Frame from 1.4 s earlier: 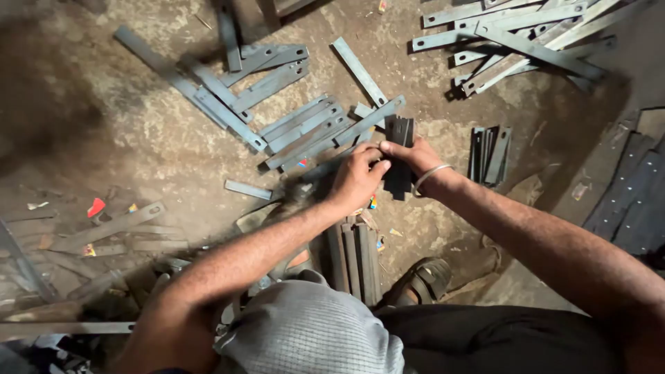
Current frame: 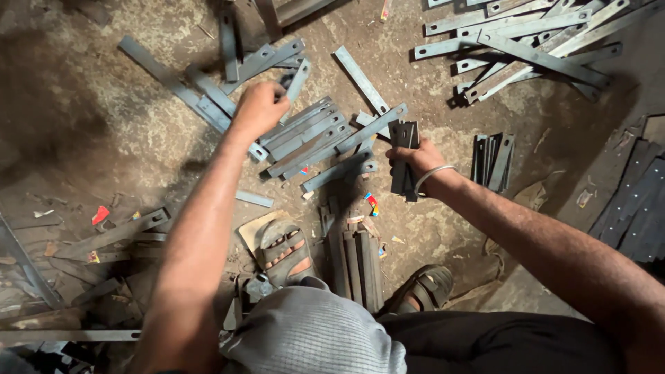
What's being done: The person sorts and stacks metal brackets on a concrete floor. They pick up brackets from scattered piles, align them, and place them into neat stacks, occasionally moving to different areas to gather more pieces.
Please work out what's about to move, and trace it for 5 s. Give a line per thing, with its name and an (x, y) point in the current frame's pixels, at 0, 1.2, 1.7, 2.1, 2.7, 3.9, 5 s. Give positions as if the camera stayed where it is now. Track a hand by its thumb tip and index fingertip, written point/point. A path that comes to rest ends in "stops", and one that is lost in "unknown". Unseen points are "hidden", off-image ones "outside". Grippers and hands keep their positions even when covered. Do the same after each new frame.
bundle of short metal brackets: (404, 160) (404, 157) (402, 156) (403, 164) (387, 166) hidden (511, 147)
long slotted metal bracket: (293, 89) (289, 109) (280, 102) stops
short slotted metal bracket: (229, 48) (229, 48) (229, 48) (229, 44) (389, 138) hidden hidden
left hand: (287, 97)/(283, 94) (288, 116)/(273, 101) (277, 103)/(272, 100) (240, 64)/(224, 66) (379, 177)/(367, 172) (295, 151)/(277, 141) (312, 179)/(307, 168)
right hand: (389, 154)/(394, 151) (391, 150)/(397, 143) (390, 147)/(393, 143) (390, 156)/(396, 147) (371, 156)/(371, 149) (457, 127)/(491, 92) (360, 178)/(357, 168)

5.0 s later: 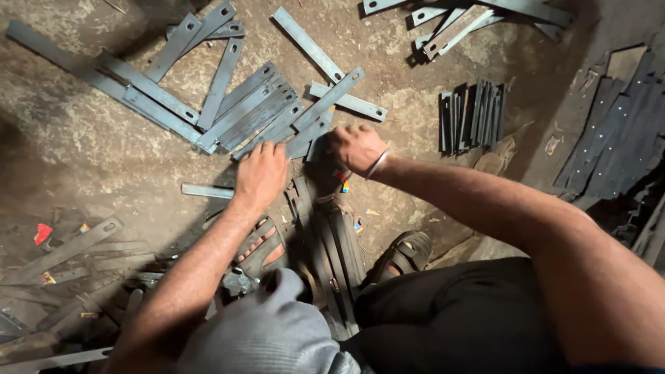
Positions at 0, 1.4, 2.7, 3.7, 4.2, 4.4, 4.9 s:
small bundle of short metal brackets: (320, 145) (379, 127) stops
row of long metal brackets: (262, 119) (273, 112) (298, 125) (287, 130) stops
left hand: (286, 163)/(279, 152) (265, 127)/(252, 101) (298, 146)/(281, 120) (245, 118)/(239, 102) (260, 122)/(223, 81) (259, 115)/(217, 79) (281, 132)/(235, 91)
right hand: (339, 154)/(335, 144) (364, 119)/(369, 126) (358, 120)/(364, 126) (359, 121)/(367, 127) (361, 121)/(369, 128) (358, 123)/(368, 132) (358, 122)/(367, 126)

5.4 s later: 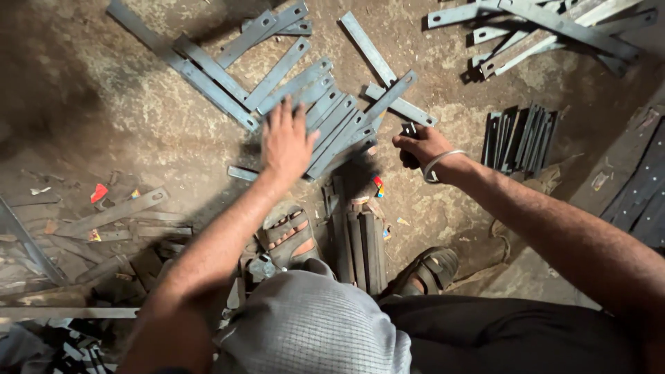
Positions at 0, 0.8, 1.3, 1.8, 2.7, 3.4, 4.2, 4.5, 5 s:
small bundle of short metal brackets: (409, 145) (411, 145) (414, 150) (418, 155) (427, 133) (572, 146) (577, 147) stops
long slotted metal bracket: (213, 72) (213, 64) (219, 76) (219, 76) (219, 76) (219, 76) (206, 63) (233, 95) (233, 95)
long slotted metal bracket: (246, 39) (246, 39) (267, 39) (263, 49) (263, 49) (263, 49) hidden hidden hidden
short slotted metal bracket: (292, 28) (292, 28) (292, 28) (306, 27) (359, 94) hidden hidden hidden hidden
left hand: (316, 127)/(294, 98) (227, 74)/(190, 79) (275, 72)/(261, 52) (299, 45)/(310, 27) (355, 86)/(345, 83) (320, 86)/(320, 90) (267, 65)/(252, 48) (293, 73)/(283, 65) (309, 91)/(295, 77)
right hand: (394, 138)/(401, 145) (401, 137)/(406, 142) (401, 146)/(407, 153) (400, 152)/(409, 163) (403, 125)/(402, 136) (548, 149)/(560, 134) (429, 134)/(431, 113) (407, 139)/(409, 127) (399, 146)/(405, 153)

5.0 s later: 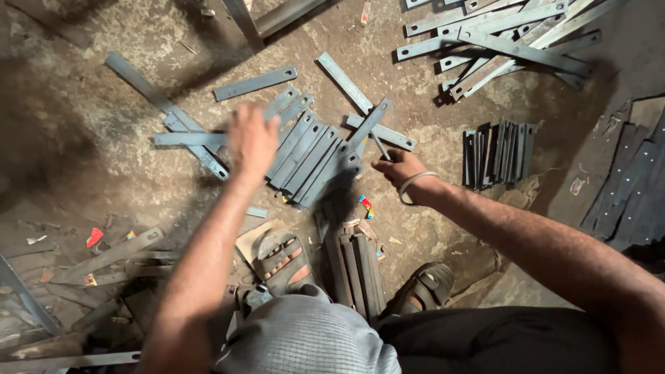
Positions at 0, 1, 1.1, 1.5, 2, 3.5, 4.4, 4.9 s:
bundle of long metal brackets: (380, 146) (392, 155) (394, 157) (389, 117) (397, 125) (371, 139) (373, 134) (388, 133)
left hand: (279, 120)/(264, 108) (286, 128)/(274, 122) (287, 125)/(279, 121) (329, 104)/(329, 100) (290, 128)/(280, 125) (370, 166)/(362, 149) (327, 122)/(319, 113) (300, 159)/(280, 147)
right hand: (373, 163)/(380, 169) (367, 150)/(373, 152) (367, 144)/(373, 148) (361, 97)/(369, 97) (360, 104)/(369, 108) (356, 123)/(364, 120) (356, 117)/(356, 109) (367, 128)/(379, 119)

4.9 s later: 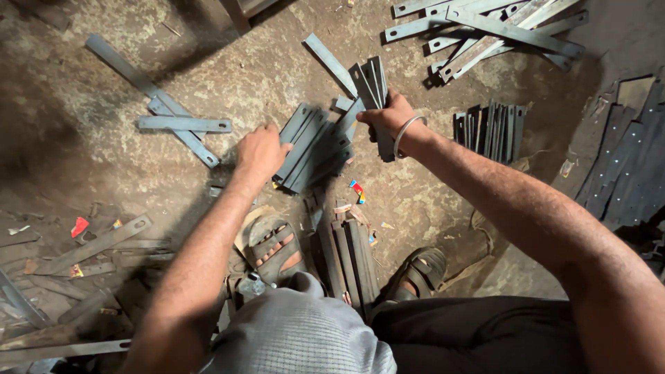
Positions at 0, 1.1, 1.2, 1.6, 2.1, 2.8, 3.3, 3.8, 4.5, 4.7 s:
bundle of long metal brackets: (377, 108) (561, 217) (587, 220) (595, 208) (542, 149) stops
bundle of long metal brackets: hidden hidden hidden hidden hidden (339, 141) (364, 105) (356, 108) (368, 116) (363, 120)
left hand: (290, 147)/(269, 136) (271, 145)/(251, 132) (264, 146)/(246, 133) (241, 146)/(226, 139) (287, 157)/(274, 144) (330, 149)/(325, 144) (304, 170)/(291, 160) (353, 149)/(349, 144) (331, 139)/(327, 141) (362, 159)/(352, 153)
right hand: (358, 113)/(370, 103) (460, 212)/(465, 193) (487, 211)/(497, 200) (516, 197)/(538, 198) (483, 151)/(497, 121) (329, 122)/(328, 131) (352, 116)/(358, 123) (343, 101)/(347, 108) (353, 93)/(354, 114) (345, 115)/(354, 114)

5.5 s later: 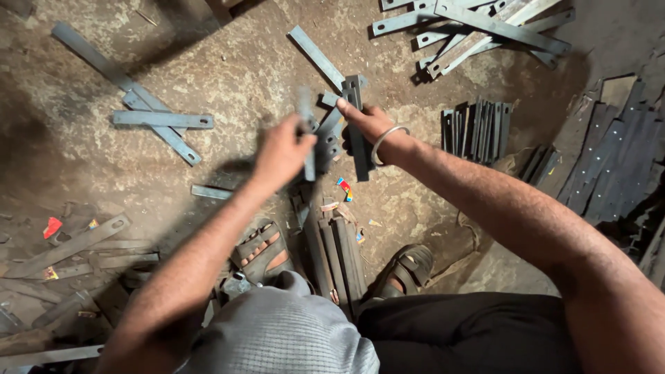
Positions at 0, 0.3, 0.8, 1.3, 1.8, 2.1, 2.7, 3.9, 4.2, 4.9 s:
bundle of long metal brackets: (356, 127) (362, 128) (370, 125) (370, 123) (358, 130) (354, 135) (361, 133) (355, 125) (371, 128) (359, 113)
long slotted metal bracket: (317, 58) (317, 58) (317, 58) (317, 58) (317, 58) (317, 58) (317, 58) (317, 58) (317, 58) (349, 110)
long slotted metal bracket: (332, 117) (332, 117) (332, 117) (332, 117) (332, 117) (332, 117) (332, 117) (348, 111) hidden hidden
left hand: (312, 137)/(304, 130) (341, 151)/(328, 142) (295, 150)/(290, 147) (311, 170)/(297, 155) (312, 135)/(301, 130) (341, 155)/(334, 149) (315, 153)/(301, 149) (351, 154)/(337, 153) (311, 96)/(313, 88) (339, 136)/(335, 136)
right hand: (338, 105)/(346, 122) (340, 115)/(353, 129) (346, 116)/(356, 124) (351, 120)/(359, 119) (339, 119)/(344, 125) (331, 123)/(336, 128) (340, 120)/(345, 125) (336, 121)/(344, 124) (354, 126)/(359, 125) (351, 107)/(346, 109)

